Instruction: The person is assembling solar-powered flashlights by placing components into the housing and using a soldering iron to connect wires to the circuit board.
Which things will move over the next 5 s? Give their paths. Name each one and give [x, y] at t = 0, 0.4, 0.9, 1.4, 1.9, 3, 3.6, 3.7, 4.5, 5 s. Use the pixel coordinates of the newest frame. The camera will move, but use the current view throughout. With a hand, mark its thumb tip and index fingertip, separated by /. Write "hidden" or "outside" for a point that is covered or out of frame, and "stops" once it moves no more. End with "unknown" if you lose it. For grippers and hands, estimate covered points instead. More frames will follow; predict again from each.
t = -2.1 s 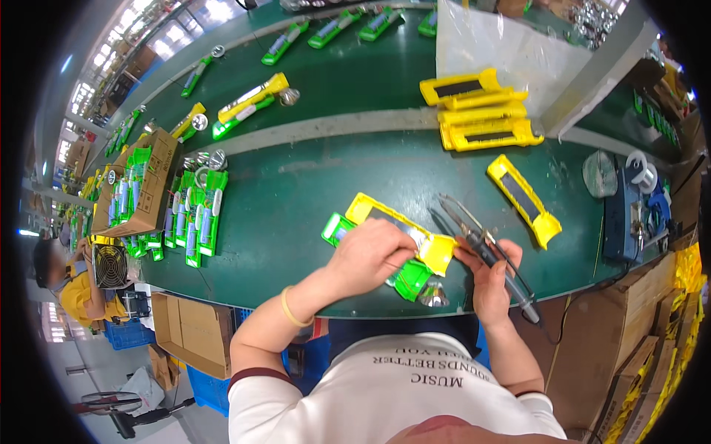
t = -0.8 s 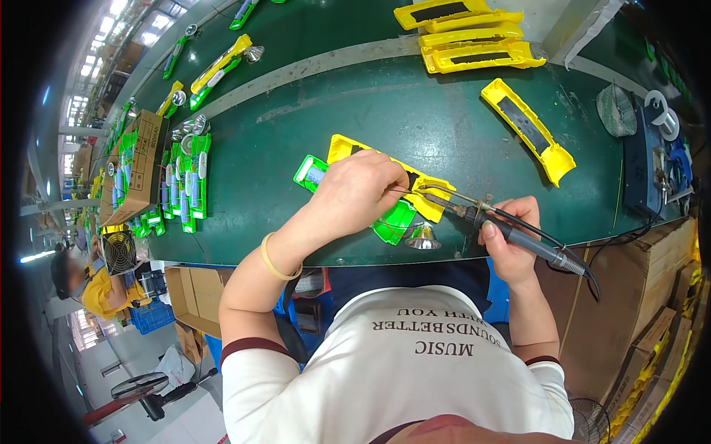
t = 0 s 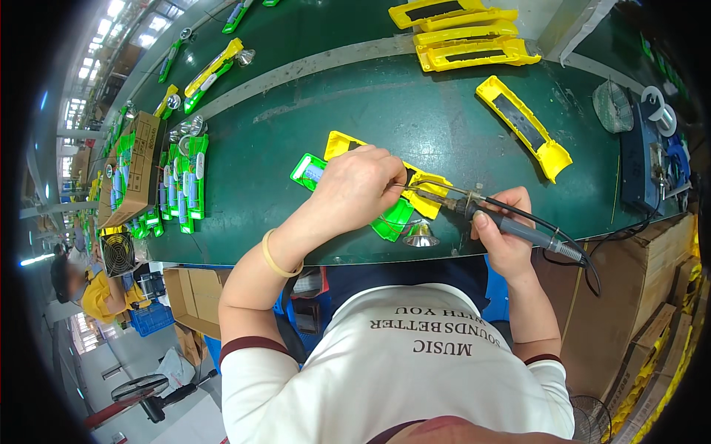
grey soldering iron: [491, 218] [520, 213] [496, 220] [521, 215] [486, 186] [501, 190] [498, 190] [497, 189] [484, 188] [454, 195]
right hand: [475, 216]/[493, 210] [521, 217]/[525, 203] [480, 218]/[497, 209] [519, 217]/[527, 202] [478, 183]/[486, 168] [499, 183]/[503, 171] [494, 185]/[500, 172] [494, 183]/[499, 170] [476, 189]/[493, 178] [441, 194]/[464, 185]

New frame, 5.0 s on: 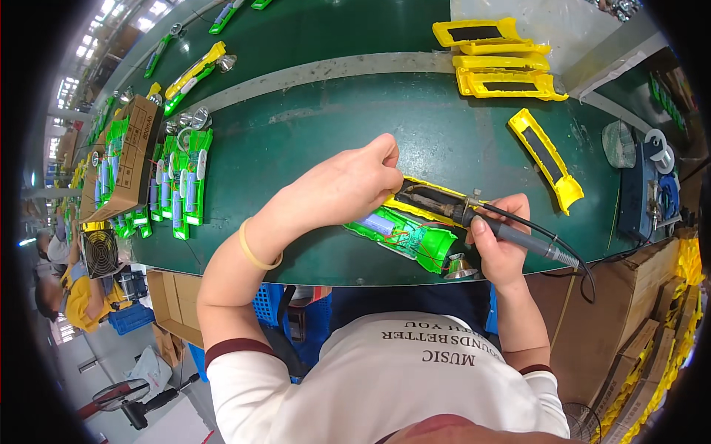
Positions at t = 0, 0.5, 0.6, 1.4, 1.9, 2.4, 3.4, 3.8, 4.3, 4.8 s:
grey soldering iron: [483, 222] [480, 225] [479, 225] [584, 222] [557, 211] [558, 226] [557, 224] [565, 217] [564, 220] [564, 238]
yellow flashlight shell with solar panel: [420, 196] [419, 198] [418, 199] [439, 208] [438, 202] [439, 208] [416, 185] [405, 172] [411, 138] [418, 179]
green flashlight housing with battery, circuit board and reflector: [397, 232] [397, 232] [397, 232] [397, 232] [397, 232] [397, 232] [399, 207] [398, 198] [394, 197] [393, 209]
yellow flashlight shell with solar panel: [547, 158] [547, 158] [547, 158] [539, 162] [494, 157] [492, 162] [497, 165] [509, 155] [514, 154] [518, 161]
left hand: [385, 193]/[387, 189] [384, 195]/[383, 194] [385, 196]/[383, 193] [392, 200]/[389, 198] [392, 193]/[388, 191] [414, 189]/[425, 173] [381, 216]/[394, 157] [370, 203]/[373, 159] [411, 178]/[409, 164] [422, 192]/[421, 188]
right hand: [472, 221]/[492, 213] [463, 224]/[482, 217] [465, 224]/[483, 216] [596, 226]/[593, 213] [566, 218]/[560, 203] [564, 226]/[562, 208] [568, 224]/[563, 209] [575, 223]/[570, 206] [575, 224]/[571, 206] [576, 255]/[576, 231]

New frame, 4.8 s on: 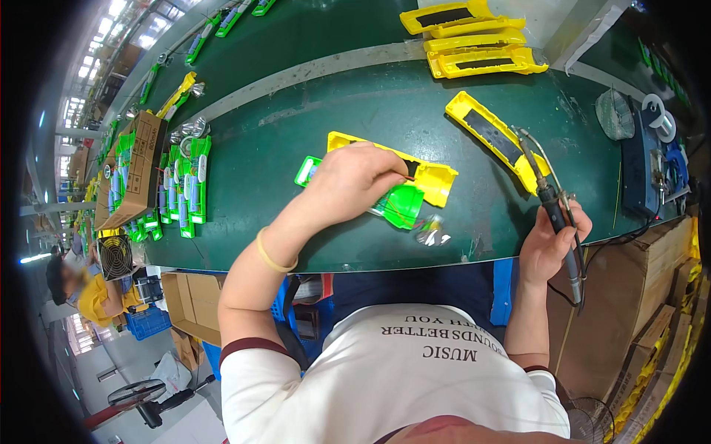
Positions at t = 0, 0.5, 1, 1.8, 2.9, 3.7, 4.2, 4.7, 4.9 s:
grey soldering iron: [554, 213] [499, 213] [504, 207] [536, 194] [555, 199] [560, 197] [559, 200] [552, 207] [501, 152]
yellow flashlight shell with solar panel: [393, 164] [391, 166] [392, 164] [391, 160] [390, 165] [400, 185] [393, 180] [396, 151] [396, 151]
left hand: [398, 176]/[397, 173] [398, 180]/[395, 176] [398, 178]/[396, 175] [399, 174]/[395, 172] [401, 179]/[396, 176] [348, 194]/[356, 183] [353, 180]/[355, 127] [400, 196]/[404, 185] [397, 194]/[400, 187]
right hand: [568, 230]/[568, 205] [479, 208]/[501, 203] [485, 203]/[506, 200] [541, 203]/[544, 184] [567, 203]/[561, 188] [575, 205]/[569, 188] [576, 206]/[567, 189] [547, 210]/[561, 189] [490, 153]/[504, 137]

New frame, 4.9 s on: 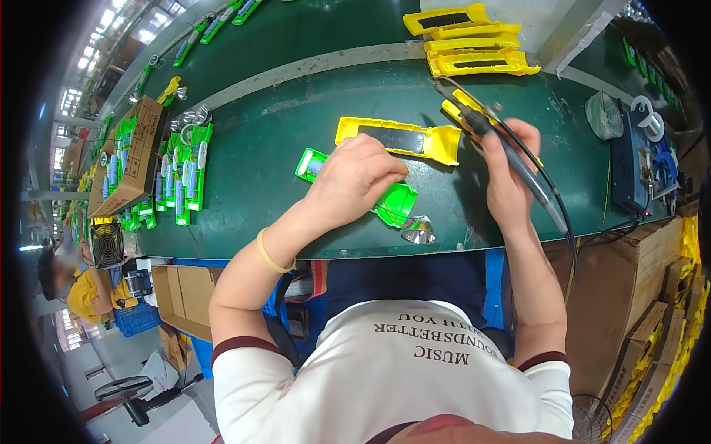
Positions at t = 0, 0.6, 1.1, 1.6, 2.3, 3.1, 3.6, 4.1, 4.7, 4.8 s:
grey soldering iron: [497, 142] [499, 211] [483, 214] [480, 212] [484, 213] [487, 212] [479, 209] [477, 208] [548, 180] [547, 177]
yellow flashlight shell with solar panel: [398, 139] [376, 165] [380, 164] [379, 164] [380, 164] [379, 164] [380, 163] stops
right hand: [486, 142]/[499, 129] [494, 211]/[509, 198] [463, 214]/[486, 204] [461, 212]/[483, 203] [464, 210]/[487, 202] [468, 209]/[488, 201] [463, 210]/[482, 201] [462, 209]/[482, 201] [562, 187]/[561, 170] [560, 185]/[559, 167]

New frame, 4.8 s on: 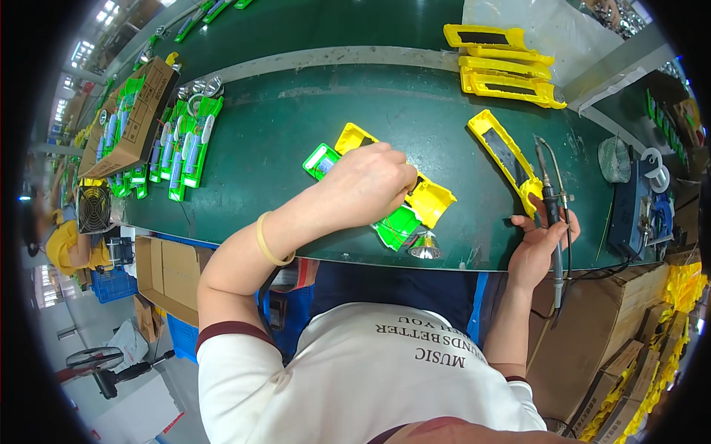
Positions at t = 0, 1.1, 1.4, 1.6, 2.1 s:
grey soldering iron: [553, 216] [546, 232] [552, 226] stops
yellow flashlight shell with solar panel: [397, 171] [391, 185] [397, 173] [393, 177] [389, 197]
left hand: [399, 191]/[400, 188] [397, 206]/[399, 202] [402, 193]/[401, 182] [362, 143]/[376, 123] [343, 210]/[371, 189]
right hand: [564, 226]/[565, 208] [557, 237]/[553, 220] [566, 231]/[563, 214] stops

